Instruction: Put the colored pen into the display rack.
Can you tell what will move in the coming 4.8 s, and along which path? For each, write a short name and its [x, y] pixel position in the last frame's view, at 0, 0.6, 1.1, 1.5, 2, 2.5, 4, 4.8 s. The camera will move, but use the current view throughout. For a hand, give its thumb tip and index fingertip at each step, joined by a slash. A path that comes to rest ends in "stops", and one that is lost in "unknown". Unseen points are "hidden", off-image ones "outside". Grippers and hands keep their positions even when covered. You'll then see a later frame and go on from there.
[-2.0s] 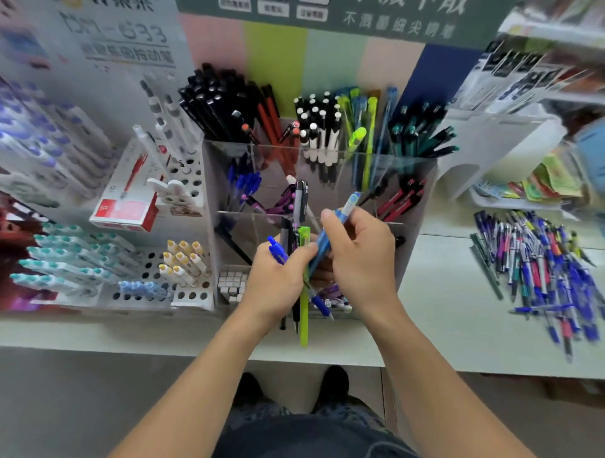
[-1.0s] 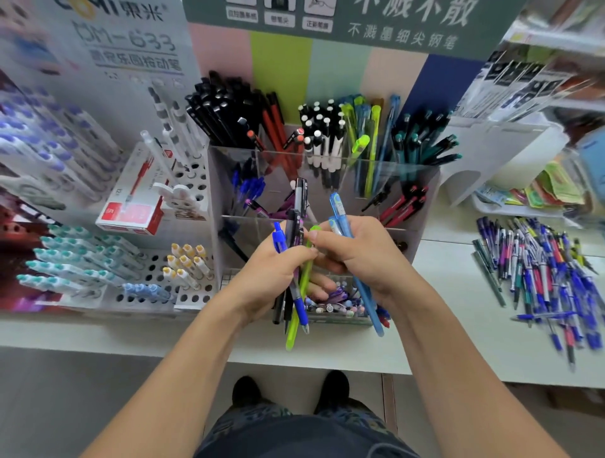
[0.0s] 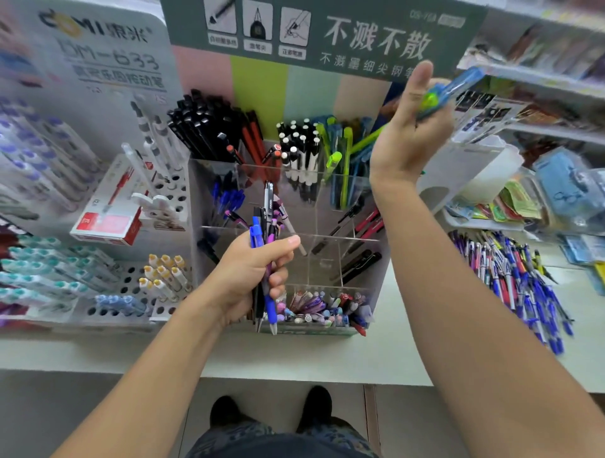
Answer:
light blue pens: [440, 96] [381, 100] [370, 120] [359, 146] [358, 151] [357, 156] stops
lime green pen: [383, 130] [358, 142] [353, 139] [344, 166] stops
blue ballpoint pen: [265, 274] [256, 285] [262, 283] [266, 279] [253, 290] [251, 298] [248, 264] [162, 298]
silver and black pen: [268, 222] [258, 229] [263, 226] [265, 221] [259, 231] [253, 236] [326, 218] [257, 255]
left hand: [304, 240]/[283, 247] [297, 246]/[268, 253] [300, 245]/[274, 256] [302, 241]/[279, 249] [286, 262]/[273, 271] [282, 272]/[268, 259] [292, 247]/[286, 255] [176, 244]/[190, 242]
right hand: [426, 65]/[407, 100] [354, 106]/[371, 123] [332, 109]/[354, 115] [349, 111]/[359, 87] [346, 124]/[360, 122] [263, 258]/[266, 261] [350, 192]/[340, 199] [280, 245]/[281, 229]

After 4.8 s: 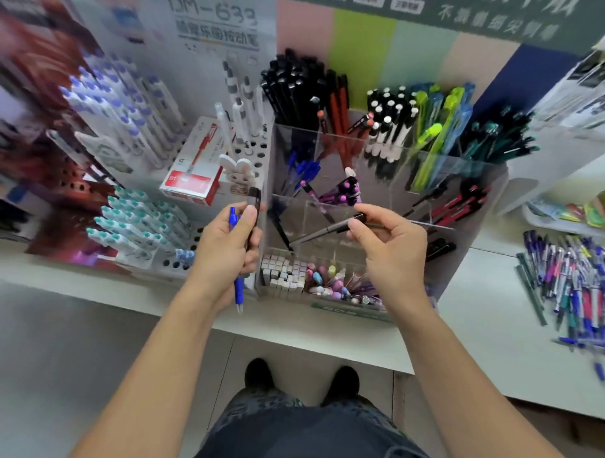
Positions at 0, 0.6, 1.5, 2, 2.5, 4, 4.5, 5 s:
blue ballpoint pen: [236, 260] [259, 275] [317, 258] [351, 277] [290, 263] [311, 268] [357, 247] [370, 136]
silver and black pen: [328, 229] [331, 244] [339, 239] [344, 236] [339, 241] hidden hidden hidden
black and gray pen: [252, 215] [281, 240] [386, 239] [389, 258] [310, 238] [471, 222] hidden hidden
left hand: [253, 209]/[265, 209] [280, 234]/[290, 238] [328, 237]/[352, 241] [374, 243]/[391, 266] [309, 232]/[323, 245] [319, 239]/[324, 252] [367, 241]/[375, 236] [296, 176]/[286, 152]
right hand: [353, 223]/[356, 205] [343, 235]/[346, 229] [414, 223]/[413, 216] [429, 220]/[421, 229] [338, 230]/[352, 250] [491, 209]/[497, 195] [449, 242]/[453, 232] [388, 125]/[393, 118]

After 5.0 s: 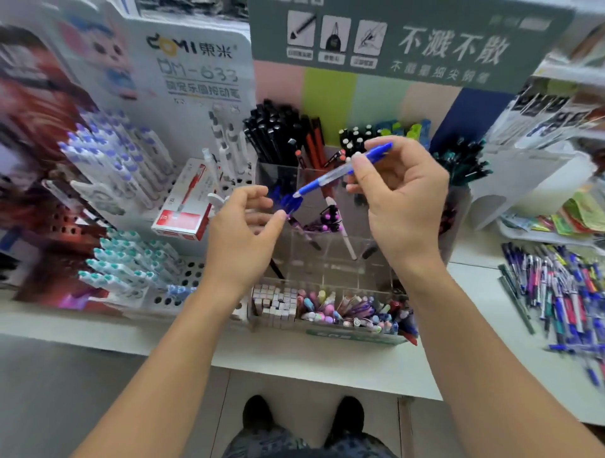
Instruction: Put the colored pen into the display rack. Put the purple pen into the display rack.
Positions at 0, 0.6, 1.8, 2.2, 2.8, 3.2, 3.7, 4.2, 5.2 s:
blue ballpoint pen: [342, 170] [275, 203] hidden hidden hidden hidden hidden hidden hidden
left hand: [280, 208]/[269, 188] [277, 231]/[267, 210] [574, 367]/[515, 327] [592, 350]/[520, 288] [569, 312]/[526, 295] [553, 305]/[533, 305] [562, 288]/[511, 265] [546, 287]/[528, 286] [547, 295]/[536, 293]
right hand: [356, 160]/[360, 154] [271, 194]/[276, 206] outside [580, 349]/outside [573, 306]/[595, 317] [577, 303]/[604, 317] [587, 292]/[603, 304] [585, 301]/[597, 311] [564, 297]/[574, 305]

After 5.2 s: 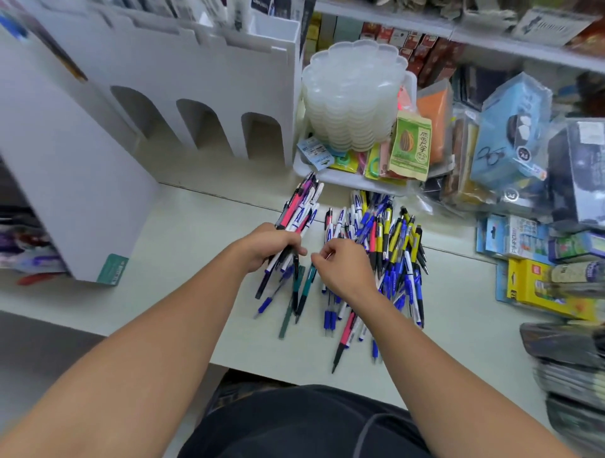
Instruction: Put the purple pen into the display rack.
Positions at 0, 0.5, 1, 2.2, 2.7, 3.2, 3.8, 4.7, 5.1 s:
bunch of assorted pens: [288, 231] [253, 225] [297, 261] [263, 207] [239, 202] [251, 214] [85, 275] outside outside
dark green slim pen: hidden hidden hidden [286, 245] [322, 231] [272, 224] [78, 311] hidden hidden
left hand: [299, 249]/[299, 245] [264, 248]/[262, 246] [299, 285]/[300, 278] [284, 208]/[280, 208] [261, 204]/[260, 202] [279, 229]/[271, 221] [79, 308]/[85, 281] outside outside
right hand: [314, 253]/[320, 263] [290, 293]/[293, 289] [319, 191]/[316, 188] [286, 261]/[294, 271] [337, 269]/[327, 277] [271, 256]/[284, 259] [51, 250]/[52, 242] outside outside

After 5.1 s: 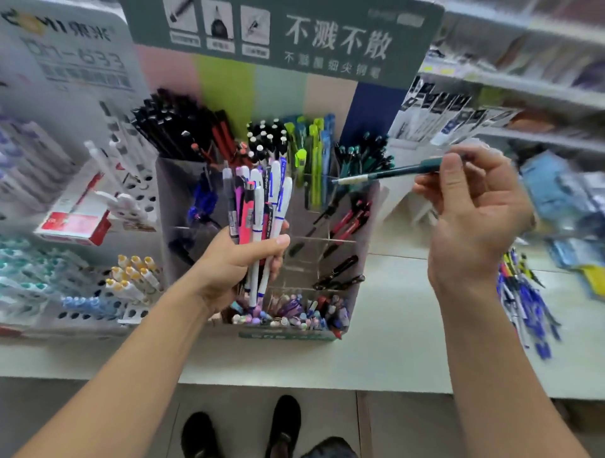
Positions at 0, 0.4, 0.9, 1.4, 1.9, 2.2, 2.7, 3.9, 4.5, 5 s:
bunch of assorted pens: [257, 231] [240, 217] [234, 216] [232, 232] [250, 262] [231, 271] [203, 262] [172, 244] [171, 285] [198, 300]
dark teal pen: [402, 171] [360, 133] [331, 137] hidden hidden hidden hidden hidden hidden hidden
white pens with blue trim: hidden hidden hidden [248, 237] [266, 268] [261, 276] [320, 192] [262, 232] stops
translucent violet-blue pen: hidden hidden hidden hidden hidden [261, 252] [233, 234] [265, 172] [245, 263] hidden
left hand: [292, 247]/[292, 234] [265, 236]/[272, 226] [254, 227]/[275, 216] [260, 258]/[255, 247] [271, 291]/[274, 278] [253, 289]/[255, 286] [222, 277]/[227, 270] [210, 258]/[191, 265] [200, 294]/[191, 298] [221, 317]/[221, 318]
right hand: [446, 154]/[450, 149] [391, 107]/[400, 97] [334, 107]/[337, 89] [257, 194]/[280, 178] [276, 238]/[287, 209] [279, 247]/[282, 237] [338, 172]/[331, 180] [277, 157]/[294, 133] [243, 258]/[246, 241] [243, 269]/[238, 284]

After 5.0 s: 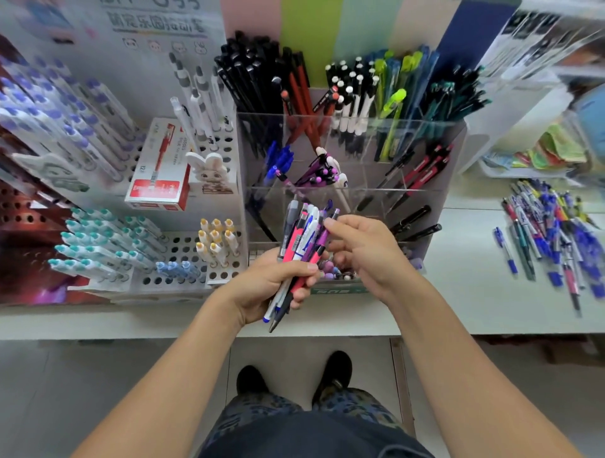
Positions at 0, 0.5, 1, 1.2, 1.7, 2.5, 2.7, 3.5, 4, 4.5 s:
bunch of assorted pens: [298, 255] [309, 254] [305, 247] [308, 245] [318, 239] [320, 239] [319, 237] [309, 232] [303, 228] [306, 224]
purple pens with black grips: [321, 244] [340, 238] [333, 258] [339, 258] [347, 235] [393, 265] [383, 270] [369, 247] [356, 233] [332, 206]
left hand: [321, 270]/[326, 270] [329, 265]/[331, 261] [324, 254]/[340, 258] [328, 257]/[339, 255] [330, 263]/[332, 257] [331, 260]/[331, 247] [326, 259]/[326, 241] [302, 248]/[301, 218] [301, 248]/[307, 224] [303, 244]/[304, 218]
right hand: [327, 224]/[321, 240] [329, 219]/[331, 231] [338, 218]/[332, 214] [335, 216]/[334, 212] [353, 200]/[349, 199] [361, 196]/[353, 204] [335, 212]/[334, 216] [317, 224]/[325, 227] [317, 195]/[317, 195] [319, 165]/[317, 172]

